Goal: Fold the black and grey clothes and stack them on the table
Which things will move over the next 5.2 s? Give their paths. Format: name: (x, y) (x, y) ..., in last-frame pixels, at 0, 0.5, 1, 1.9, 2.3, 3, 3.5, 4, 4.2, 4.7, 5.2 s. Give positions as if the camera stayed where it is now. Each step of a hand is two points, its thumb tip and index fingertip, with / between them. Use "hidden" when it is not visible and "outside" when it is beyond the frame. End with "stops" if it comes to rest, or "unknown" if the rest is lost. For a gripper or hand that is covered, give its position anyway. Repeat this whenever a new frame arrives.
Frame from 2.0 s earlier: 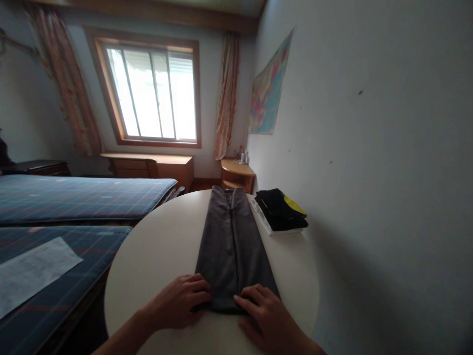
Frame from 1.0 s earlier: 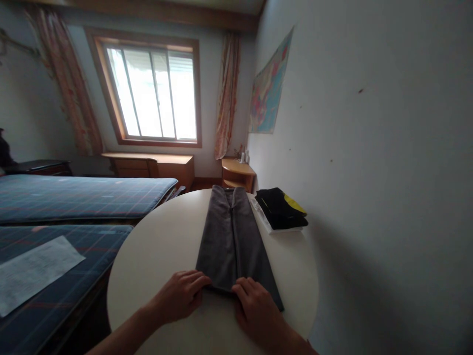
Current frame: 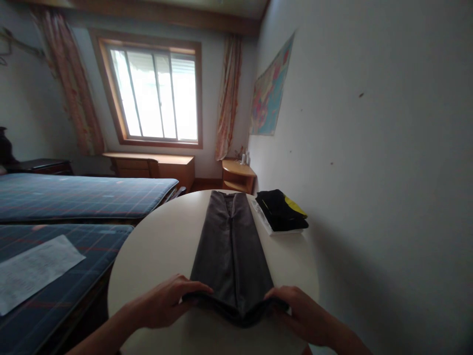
grey T-shirt: (232, 253) (232, 235) (231, 238) (225, 280) (225, 278) (227, 250) (226, 250) (226, 250) (222, 273) (223, 283) (224, 280)
left hand: (192, 300)/(210, 291) (212, 223)/(214, 215) (208, 277)/(217, 269) (209, 283)/(216, 271) (208, 285)/(214, 277) (213, 220)/(217, 211) (210, 231)/(212, 220) (207, 239)/(210, 226) (207, 249)/(207, 240) (203, 258)/(204, 248) (197, 248)/(198, 246)
right hand: (276, 307)/(264, 303) (259, 227)/(257, 217) (251, 279)/(242, 265) (247, 281)/(243, 277) (245, 285)/(244, 278) (239, 217)/(236, 212) (229, 249)/(229, 243) (227, 288)/(226, 284) (225, 328)/(228, 323) (238, 251)/(237, 248) (247, 247)/(246, 247)

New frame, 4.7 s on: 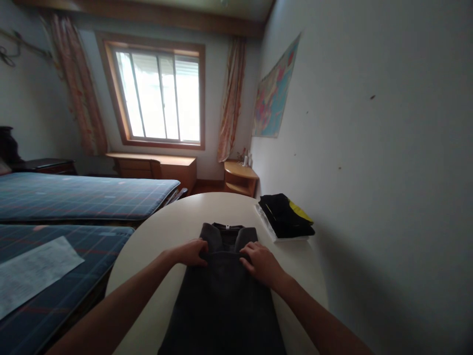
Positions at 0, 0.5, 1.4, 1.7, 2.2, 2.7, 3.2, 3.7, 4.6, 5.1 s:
grey T-shirt: (225, 294) (225, 291) (228, 276) (227, 279) (227, 277) (228, 273) (228, 277) (228, 274) (228, 281) (227, 281)
left hand: (204, 266)/(205, 255) (198, 256)/(199, 253) (206, 222)/(207, 215) (218, 234)/(220, 224) (204, 253)/(207, 242) (180, 307)/(185, 283) (182, 306)/(184, 297) (210, 318)/(223, 287) (222, 251)/(225, 236) (217, 232)/(216, 223)
right hand: (241, 260)/(239, 256) (250, 255)/(249, 255) (252, 223)/(248, 218) (239, 232)/(239, 224) (237, 268)/(237, 253) (270, 307)/(271, 287) (272, 317)/(266, 311) (241, 328)/(232, 289) (228, 261)/(227, 246) (237, 236)/(238, 229)

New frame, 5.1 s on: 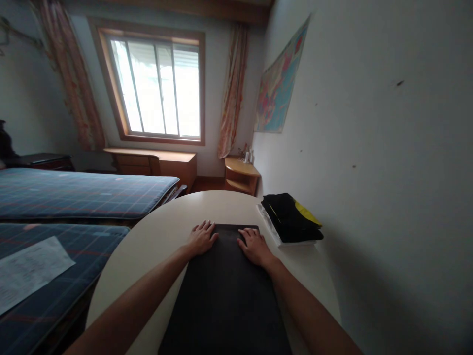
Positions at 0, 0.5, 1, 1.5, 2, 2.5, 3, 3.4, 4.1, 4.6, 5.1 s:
grey T-shirt: (227, 290) (226, 290) (230, 262) (231, 257) (231, 260) (232, 266) (233, 269) (232, 267) (232, 267) (232, 273) (235, 272)
left hand: (217, 235)/(215, 225) (210, 233)/(210, 230) (212, 213)/(213, 209) (211, 212)/(211, 208) (215, 221)/(216, 215) (211, 233)/(220, 225) (231, 242)/(235, 231) (230, 238)/(238, 230) (234, 240)/(240, 231) (217, 287)/(235, 267) (191, 285)/(202, 252)
right hand: (238, 240)/(239, 232) (250, 237)/(247, 231) (254, 216)/(250, 211) (259, 215)/(255, 211) (258, 218)/(252, 213) (262, 235)/(257, 228) (259, 242)/(257, 235) (259, 249)/(264, 229) (260, 252)/(258, 235) (268, 281)/(261, 272) (268, 264)/(264, 263)

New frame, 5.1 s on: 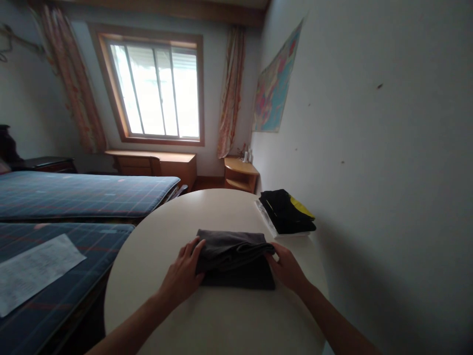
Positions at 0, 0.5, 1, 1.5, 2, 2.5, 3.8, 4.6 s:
grey T-shirt: (235, 258) (229, 259) (228, 259) (229, 260) (230, 261) (230, 263) (228, 266) (246, 272)
left hand: (195, 271)/(205, 242) (184, 257)/(192, 240) (182, 276)/(194, 254) (190, 271)/(206, 262) (201, 261)/(200, 267) (213, 275)/(225, 251) (203, 237)/(203, 231) (215, 235)/(214, 227)
right hand: (265, 251)/(261, 250) (269, 258)/(260, 251) (265, 279)/(250, 267) (252, 276)/(245, 268) (250, 273)/(246, 276) (248, 267)/(245, 251) (229, 252)/(243, 238) (241, 243)/(240, 242)

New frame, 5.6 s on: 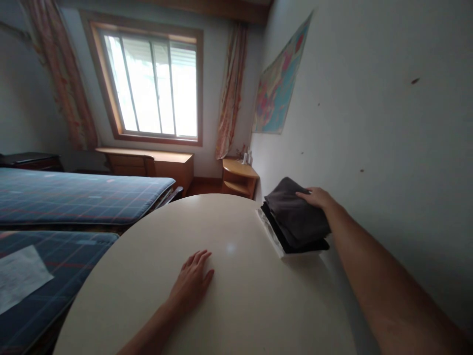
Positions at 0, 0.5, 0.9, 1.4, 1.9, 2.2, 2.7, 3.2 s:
grey T-shirt: (296, 213) (303, 220) (304, 222) (304, 222) (304, 222) (304, 222) (304, 222) (301, 218)
left hand: (209, 270)/(211, 255) (209, 272)/(211, 255) (214, 275)/(214, 253) (217, 267)/(218, 249) stops
right hand: (296, 194)/(303, 193) (280, 207)/(290, 203) (262, 220)/(266, 209) (227, 270)/(235, 249) unknown

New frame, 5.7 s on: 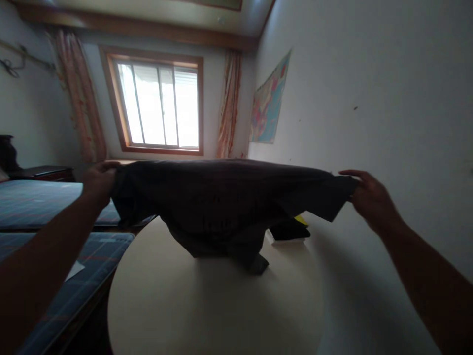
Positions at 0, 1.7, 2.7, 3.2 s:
grey T-shirt: (225, 204) hidden (203, 222) (213, 272)
black T-shirt with yellow print: (293, 224) (293, 224) (270, 203) (259, 184)
right hand: (346, 185)/(340, 173) (272, 220)/(264, 218) (304, 170)/(304, 169) (294, 122)/(289, 125)

